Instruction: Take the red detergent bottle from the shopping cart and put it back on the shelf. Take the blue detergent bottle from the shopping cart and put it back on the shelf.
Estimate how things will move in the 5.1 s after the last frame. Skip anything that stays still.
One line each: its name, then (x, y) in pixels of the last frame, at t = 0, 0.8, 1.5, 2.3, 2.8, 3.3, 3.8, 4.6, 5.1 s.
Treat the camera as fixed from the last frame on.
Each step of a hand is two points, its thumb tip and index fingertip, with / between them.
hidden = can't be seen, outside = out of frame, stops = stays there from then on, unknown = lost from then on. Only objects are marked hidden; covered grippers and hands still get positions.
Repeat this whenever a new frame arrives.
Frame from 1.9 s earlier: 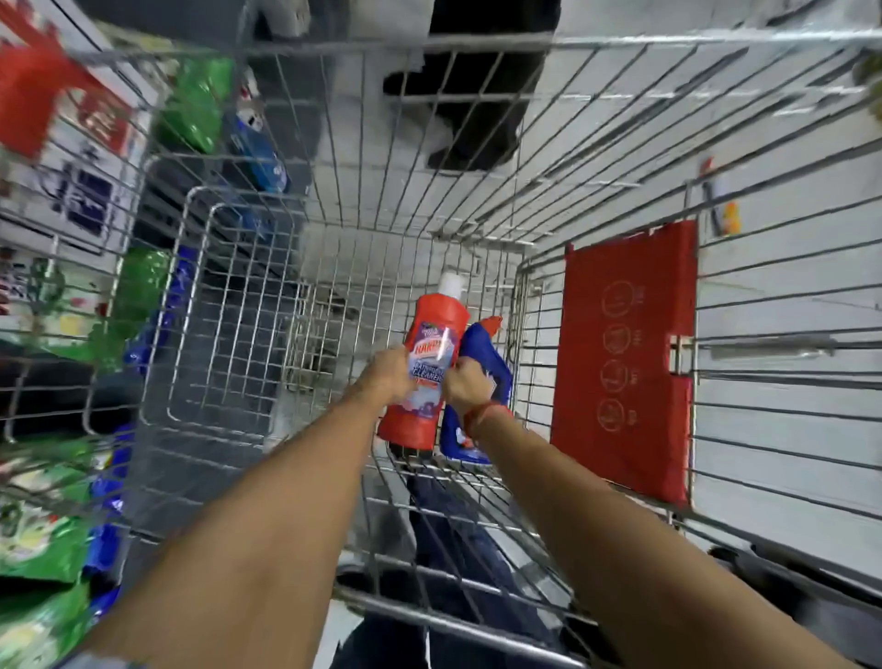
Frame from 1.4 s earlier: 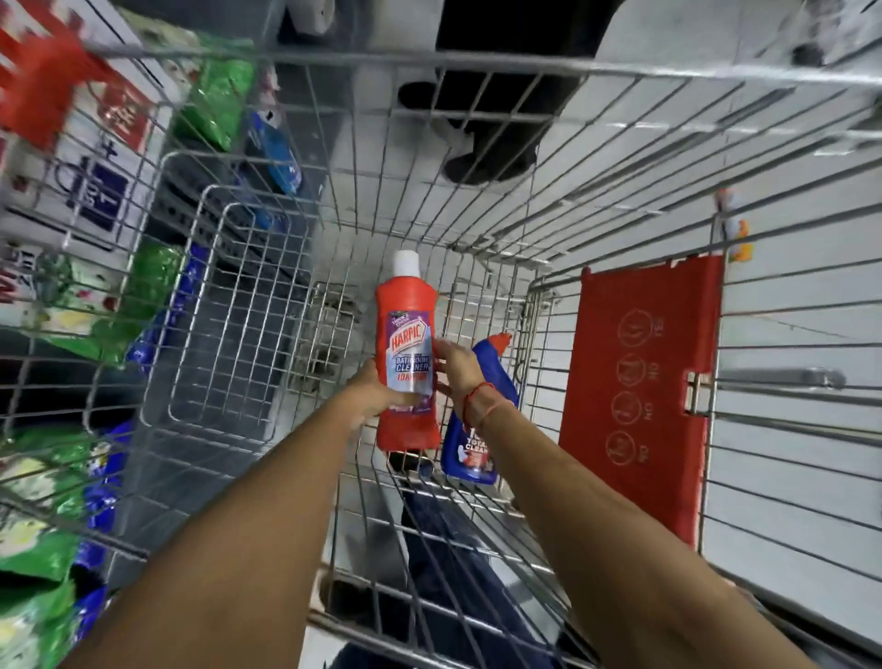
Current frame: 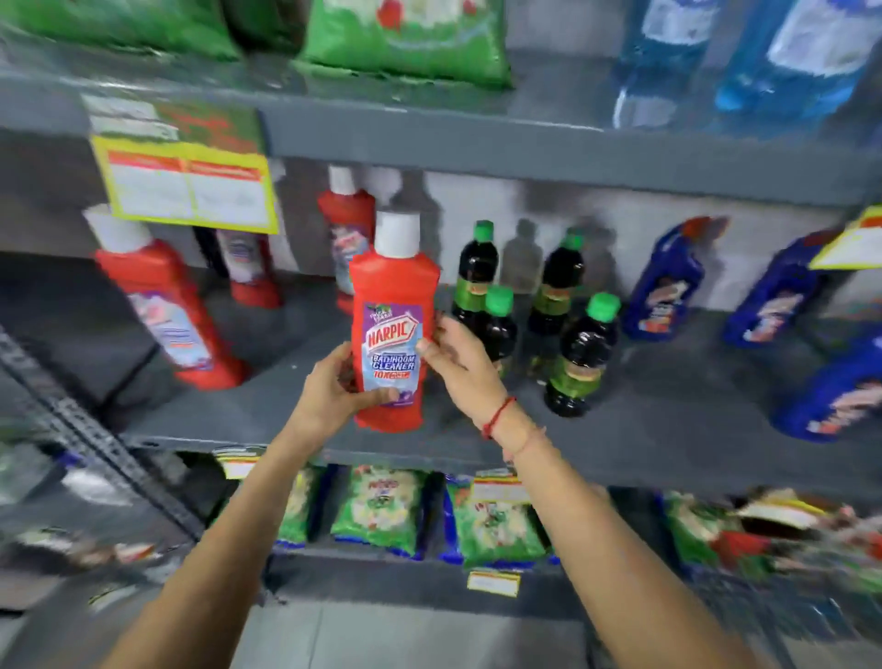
red Harpic bottle with white cap: (393, 328) (331, 319) hidden hidden hidden hidden hidden hidden hidden
blue Harpic bottle with orange cap: outside outside outside outside outside outside (773, 373) (697, 361) (694, 360)
left hand: (391, 402)/(379, 358) (335, 377)/(308, 357) (821, 653)/(820, 634) outside outside outside (737, 437)/(757, 378) (682, 410)/(659, 371) (693, 430)/(668, 394)
right hand: (422, 348)/(418, 328) (387, 342)/(393, 320) outside outside outside outside (799, 433)/(809, 385) (721, 400)/(728, 372) (792, 432)/(830, 410)

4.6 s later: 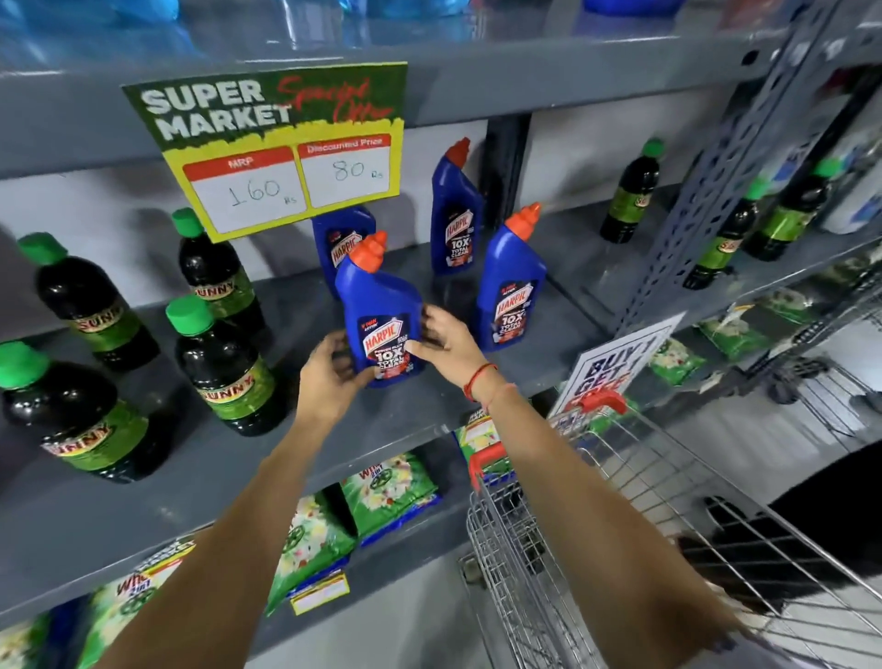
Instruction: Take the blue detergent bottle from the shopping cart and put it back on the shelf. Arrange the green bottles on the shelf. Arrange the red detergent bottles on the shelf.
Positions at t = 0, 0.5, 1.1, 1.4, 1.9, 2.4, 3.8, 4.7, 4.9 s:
blue Harpic bottle with orange cap: (380, 317) (381, 315) (386, 318) (388, 318) (388, 317) (394, 332) stops
left hand: (380, 374)/(352, 339) (401, 387)/(376, 356) (406, 388)/(380, 359) (406, 390)/(384, 361) (407, 390)/(384, 361) (269, 455)/(254, 437) (147, 464)/(87, 442) outside outside
right hand: (407, 350)/(416, 315) (484, 350)/(515, 314) (470, 333)/(525, 301) (471, 334)/(521, 305) (473, 340)/(519, 307) (395, 416)/(407, 395) (222, 440)/(271, 379) outside outside

